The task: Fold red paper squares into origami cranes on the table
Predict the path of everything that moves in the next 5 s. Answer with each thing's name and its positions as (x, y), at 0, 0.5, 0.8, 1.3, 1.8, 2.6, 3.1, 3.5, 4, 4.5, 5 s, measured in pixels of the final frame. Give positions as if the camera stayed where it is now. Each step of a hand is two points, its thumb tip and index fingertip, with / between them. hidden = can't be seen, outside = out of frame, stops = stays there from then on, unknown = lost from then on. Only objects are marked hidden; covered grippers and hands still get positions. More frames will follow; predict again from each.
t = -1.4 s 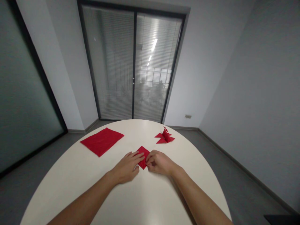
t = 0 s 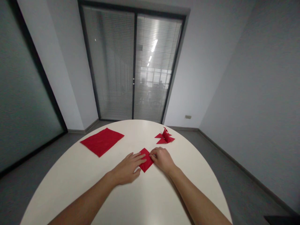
left hand: (138, 170)/(148, 162) (138, 170)/(148, 161) (138, 168)/(148, 160) (140, 160)/(142, 151) (141, 160)/(143, 152) (138, 162)/(143, 159) (138, 160)/(141, 161) (138, 157)/(140, 158) (139, 156)/(140, 152) (138, 158)/(141, 151) (141, 157)/(144, 152)
right hand: (151, 155)/(150, 157) (153, 151)/(150, 149) (150, 157)/(145, 150) (148, 156)/(145, 154) (152, 160)/(148, 158) (155, 160)/(153, 158) (154, 161)/(151, 155) (152, 158)/(150, 157) (151, 155)/(149, 155) (152, 155)/(150, 153) (147, 153)/(150, 149)

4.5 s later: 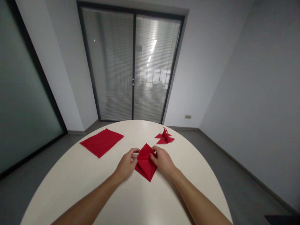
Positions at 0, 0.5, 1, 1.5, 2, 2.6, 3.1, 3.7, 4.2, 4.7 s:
left hand: (137, 158)/(141, 151) (141, 157)/(143, 153) (142, 158)/(143, 153) (141, 158)/(142, 160) (139, 160)/(141, 156) (135, 160)/(137, 149) (140, 163)/(143, 161) (142, 164)/(145, 162) (144, 170)/(148, 162) (142, 166)/(146, 165)
right hand: (152, 155)/(150, 154) (147, 153)/(150, 149) (148, 150)/(150, 154) (145, 154)/(145, 149) (145, 167)/(145, 144) (153, 159)/(147, 152) (149, 161)/(146, 154) (145, 168)/(143, 154) (146, 169)/(144, 151) (149, 164)/(145, 159)

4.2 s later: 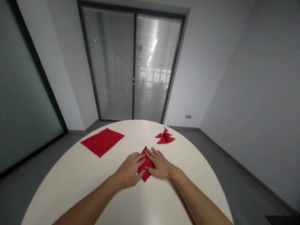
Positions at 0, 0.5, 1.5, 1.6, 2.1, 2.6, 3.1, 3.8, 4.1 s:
left hand: (145, 170)/(149, 162) (142, 166)/(146, 165) (142, 168)/(145, 165) (142, 168)/(146, 165) (141, 168)/(145, 168) (140, 169)/(146, 168) (140, 170)/(145, 169) (138, 167)/(144, 166) (138, 164)/(143, 157)
right hand: (147, 170)/(145, 151) (150, 164)/(146, 159) (150, 164)/(148, 164) (149, 162)/(149, 164) (150, 166)/(149, 163) (151, 168)/(150, 160) (151, 168)/(150, 163) (152, 166)/(149, 158) (151, 163)/(146, 161)

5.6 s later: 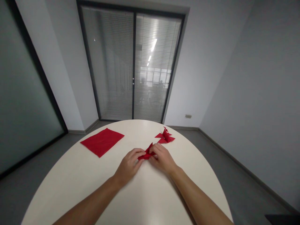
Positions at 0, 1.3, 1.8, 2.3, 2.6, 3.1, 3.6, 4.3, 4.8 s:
left hand: (142, 159)/(146, 154) (142, 169)/(145, 159) (140, 169)/(146, 159) (140, 164)/(142, 155) (139, 165)/(142, 160) (137, 160)/(139, 161) (137, 160)/(140, 157) (142, 165)/(146, 164) (133, 163)/(141, 159)
right hand: (152, 155)/(150, 155) (147, 169)/(143, 155) (141, 170)/(140, 151) (147, 170)/(144, 153) (148, 165)/(145, 162) (147, 162)/(148, 162) (149, 156)/(150, 158) (147, 159)/(144, 157) (148, 164)/(142, 157)

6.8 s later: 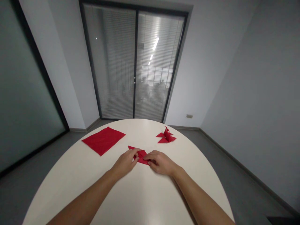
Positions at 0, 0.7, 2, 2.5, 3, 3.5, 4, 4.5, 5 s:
left hand: (137, 158)/(141, 152) (135, 156)/(140, 153) (141, 163)/(143, 158) (143, 166)/(144, 157) (142, 164)/(143, 157) (144, 167)/(146, 154) (143, 166)/(148, 158) (144, 165)/(146, 155) (144, 166)/(145, 157)
right hand: (150, 163)/(142, 161) (150, 168)/(142, 164) (148, 164)/(143, 160) (148, 165)/(142, 157) (146, 168)/(142, 156) (147, 168)/(144, 152) (148, 165)/(144, 152) (147, 167)/(147, 150) (147, 169)/(145, 151)

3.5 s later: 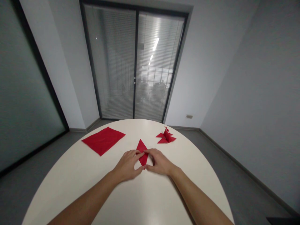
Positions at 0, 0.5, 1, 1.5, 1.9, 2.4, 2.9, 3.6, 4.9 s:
left hand: (143, 166)/(145, 154) (142, 166)/(147, 157) (143, 165)/(145, 155) (143, 166)/(144, 157) (143, 166)/(144, 155) (142, 163)/(145, 154) (140, 162)/(143, 152) (138, 155)/(140, 150) (136, 151)/(137, 149)
right hand: (146, 167)/(143, 151) (147, 165)/(143, 151) (147, 167)/(147, 150) (146, 169)/(144, 151) (146, 169)/(143, 151) (146, 157)/(144, 151) (151, 162)/(146, 158) (152, 156)/(150, 156) (150, 154)/(149, 153)

